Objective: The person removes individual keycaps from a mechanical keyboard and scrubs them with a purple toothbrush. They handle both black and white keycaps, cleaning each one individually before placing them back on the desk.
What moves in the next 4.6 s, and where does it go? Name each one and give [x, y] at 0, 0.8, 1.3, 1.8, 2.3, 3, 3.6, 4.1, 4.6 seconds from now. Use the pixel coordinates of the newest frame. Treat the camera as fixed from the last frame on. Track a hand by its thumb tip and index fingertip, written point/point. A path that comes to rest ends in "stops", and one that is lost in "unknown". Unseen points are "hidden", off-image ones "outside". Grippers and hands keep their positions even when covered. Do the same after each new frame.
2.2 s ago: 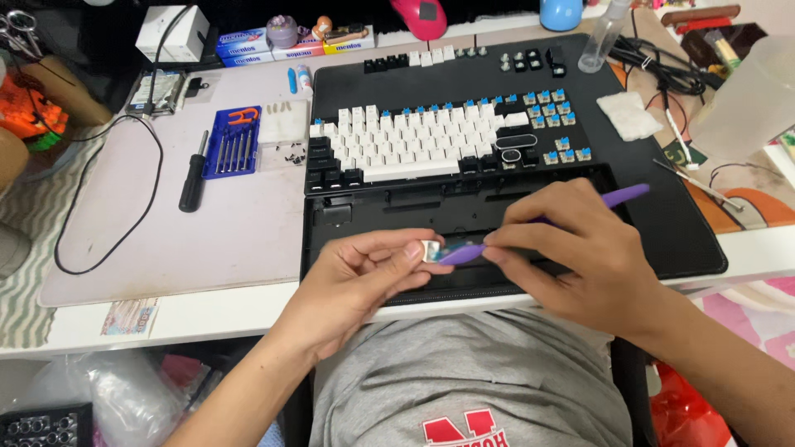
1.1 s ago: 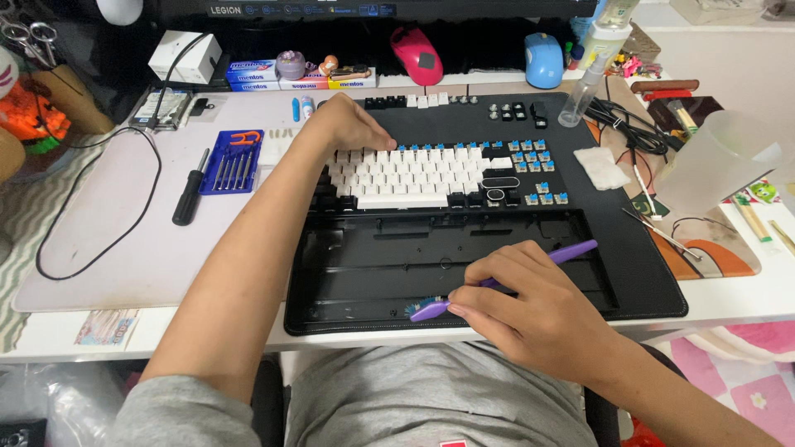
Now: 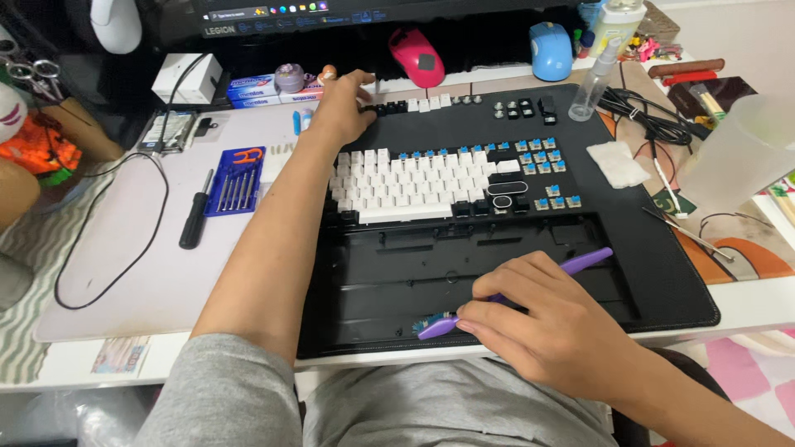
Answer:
purple toothbrush: [515, 293] [516, 297] [506, 294] [534, 275] [513, 284] [514, 284] [500, 290] stops
black keycap: [369, 109] [411, 318] [408, 313] [416, 299] [417, 295] [419, 297] [416, 297] [419, 298] [413, 287]
left hand: [372, 115]/[373, 80] [422, 321]/[430, 260] [421, 321]/[428, 257] [423, 310]/[422, 271] [424, 305]/[426, 287] [424, 311]/[425, 289] [422, 317]/[429, 275] [431, 317]/[418, 290] [408, 290]/[422, 247]
right hand: [462, 321]/[466, 315] [462, 315]/[471, 310] [453, 309]/[458, 305] [483, 280]/[488, 275] [475, 291]/[480, 286] [480, 286]/[484, 282] [468, 293]/[472, 288] stops

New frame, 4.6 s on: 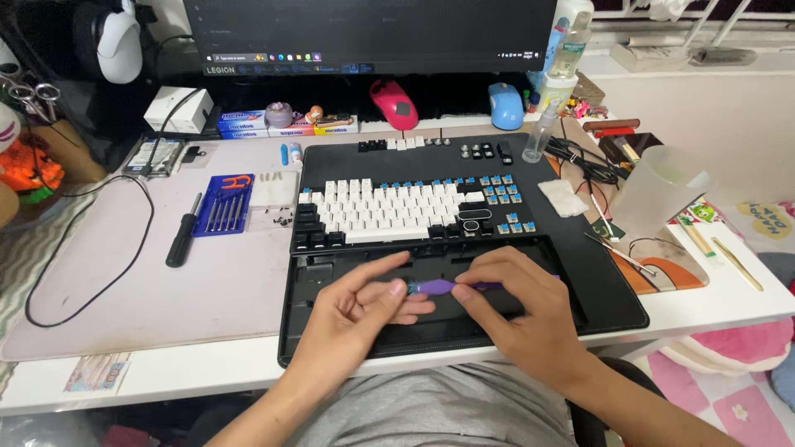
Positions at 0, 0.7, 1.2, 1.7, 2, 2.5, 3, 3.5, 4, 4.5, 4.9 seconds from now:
purple toothbrush: [484, 283] [485, 290] [488, 285] [478, 301] [481, 303] [487, 302] [484, 300] [485, 306] [490, 300] [518, 269] [489, 288]
black keycap: [406, 289] [413, 294] [395, 278] [392, 178] [398, 182] [393, 182] [400, 183] [385, 181] stops
black keycap: [363, 147] [363, 147] [363, 147] [363, 147] [363, 147] [363, 147] [363, 147] [363, 147] [364, 144] [393, 248] [409, 303]
left hand: [403, 291]/[412, 256] [403, 300]/[415, 289] [388, 277]/[400, 271] [397, 179]/[383, 181] [400, 183]/[384, 182] [398, 183]/[379, 180] [402, 185]/[384, 181] [376, 140]/[368, 154] [357, 147]/[358, 122] [395, 258]/[402, 206] [418, 312]/[439, 244]
right hand: [457, 286]/[462, 285] [452, 300]/[453, 295] [456, 295]/[459, 288] [441, 321]/[442, 320] [442, 325]/[443, 319] [446, 326]/[446, 320] [443, 323]/[445, 316] [446, 328]/[446, 322] [453, 323]/[452, 316] [477, 275]/[482, 268] [445, 298]/[449, 293]

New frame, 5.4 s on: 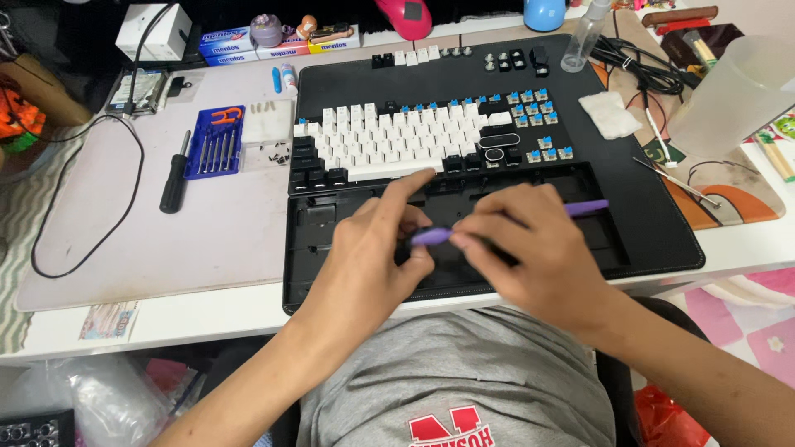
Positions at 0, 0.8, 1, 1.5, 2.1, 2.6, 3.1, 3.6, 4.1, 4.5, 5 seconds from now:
purple toothbrush: [509, 221] [518, 211] [531, 199] [527, 206] [516, 215] [528, 206] [527, 220] [541, 209] [517, 228] [513, 232] [512, 233]
black keycap: [412, 242] [426, 224] [433, 204] [443, 219] [432, 213] [429, 210] [430, 226] [416, 201] [384, 129] [404, 98] [400, 109]
left hand: [416, 253]/[433, 173] [440, 234]/[442, 202] [435, 220]/[441, 191] [437, 232]/[431, 209] [437, 234]/[417, 224] [413, 205]/[437, 195] [418, 213]/[442, 225] [421, 218]/[426, 184] [398, 146]/[384, 126] [412, 108]/[410, 88] [416, 111]/[404, 103]
right hand: [458, 237]/[460, 230] [477, 218]/[482, 213] [496, 195]/[504, 196] [489, 206]/[495, 204] [484, 214]/[487, 212] [498, 204]/[508, 198] [478, 231]/[483, 229] [488, 216]/[494, 211] [464, 246]/[468, 247] [462, 253]/[465, 249] [461, 253]/[465, 251]

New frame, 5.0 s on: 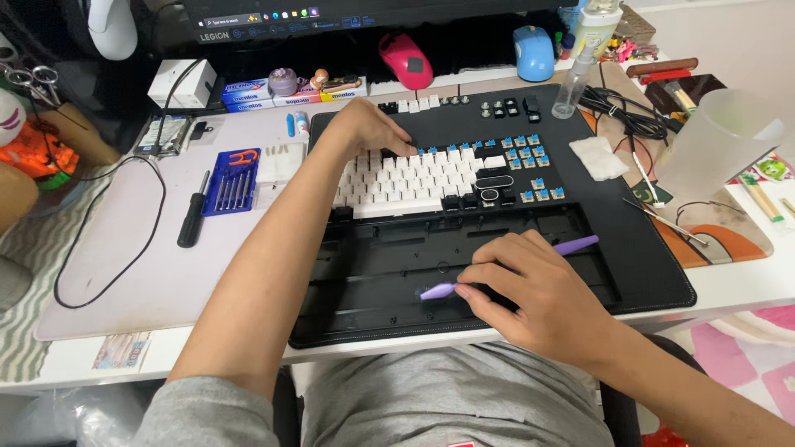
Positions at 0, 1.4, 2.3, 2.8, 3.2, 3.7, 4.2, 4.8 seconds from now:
purple toothbrush: [508, 268] [510, 267] [501, 275] [505, 268] [523, 257] [511, 264] [503, 263] [502, 263]
black keycap: [383, 108] [383, 108] [383, 108] [385, 109] [364, 104] [411, 275] [409, 281] [412, 281]
left hand: [420, 152]/[409, 145] [408, 148]/[412, 145] [395, 138]/[412, 144] [393, 118]/[382, 90] [361, 111]/[370, 104] [410, 288]/[417, 228] [421, 291]/[410, 233] [423, 289]/[414, 233]
right hand: [461, 286]/[464, 285] [462, 285]/[466, 284] [454, 296]/[457, 293] [460, 287]/[462, 286] [473, 275]/[476, 273] [461, 274]/[467, 266] [454, 276]/[461, 271] [453, 276]/[459, 269]

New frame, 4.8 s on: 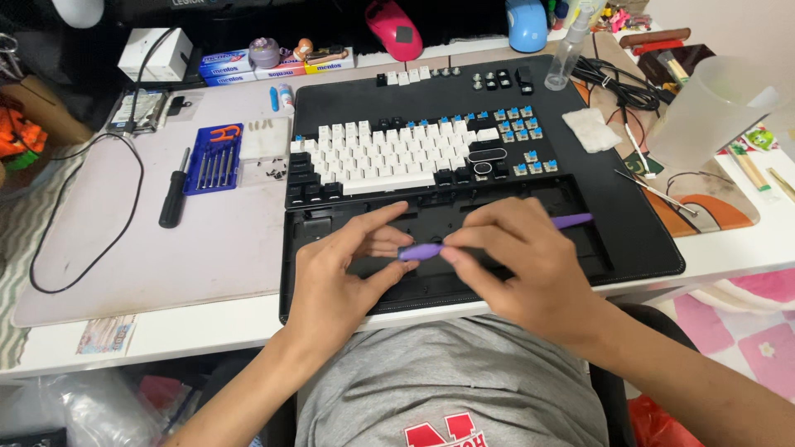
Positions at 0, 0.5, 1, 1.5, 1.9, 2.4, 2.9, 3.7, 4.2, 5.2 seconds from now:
purple toothbrush: [496, 236] [498, 232] [489, 238] [499, 221] [504, 223] [497, 218] [459, 258] [435, 100] [415, 98] [381, 172]
black keycap: [404, 256] [409, 246] [412, 247] [416, 242] [412, 244] [404, 236] [402, 246] [402, 123] [400, 122] hidden
black keycap: [381, 79] [381, 79] [381, 79] [381, 79] [381, 79] [381, 79] [381, 79] [381, 79] [381, 79] [348, 167]
left hand: [415, 265]/[405, 207] [419, 268]/[413, 228] [411, 260]/[412, 234] [405, 254]/[411, 220] [416, 264]/[401, 205] [410, 256]/[400, 210] [409, 264]/[406, 235] [386, 260]/[391, 243] [390, 268]/[398, 254] [356, 219]/[348, 186]
right hand: [446, 250]/[452, 243] [456, 239]/[459, 234] [461, 240]/[463, 235] [470, 219]/[473, 218] [468, 222]/[470, 218] [470, 218]/[473, 215] [420, 265]/[400, 254] [404, 127]/[403, 121] [404, 126]/[409, 123] [343, 176]/[329, 151]

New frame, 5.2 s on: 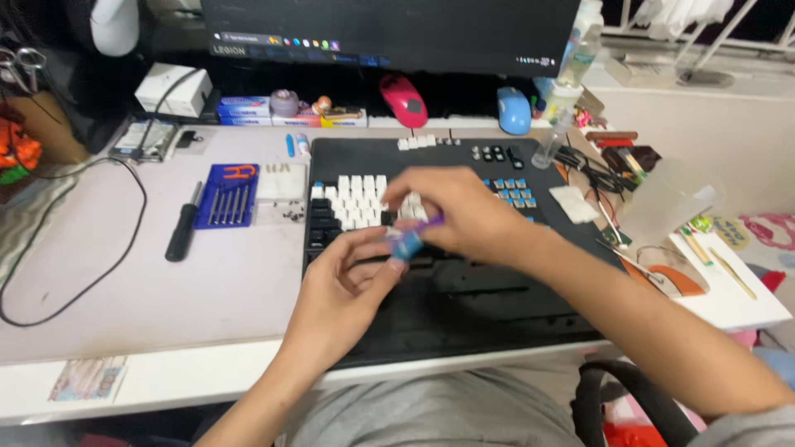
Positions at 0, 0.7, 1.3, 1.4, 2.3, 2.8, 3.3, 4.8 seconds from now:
purple toothbrush: [430, 225] [490, 289] [530, 237] [539, 233] [564, 286] [557, 289] [554, 287] [553, 271]
black keycap: [388, 217] [435, 279] [442, 272] [440, 272] [460, 306] [455, 310] [457, 294] [463, 273]
left hand: [401, 266]/[388, 235] [436, 286]/[437, 274] [439, 281]/[463, 262] [441, 282]/[457, 272] [479, 323]/[482, 254] [472, 324]/[474, 258] [459, 311]/[477, 265] [470, 289]/[457, 273]
right hand: [393, 226]/[384, 202] [464, 323]/[448, 284] [513, 248]/[508, 231] [520, 243]/[515, 230] [507, 299]/[512, 296] [497, 299]/[502, 298] [497, 297]/[500, 298] [523, 264]/[532, 264]

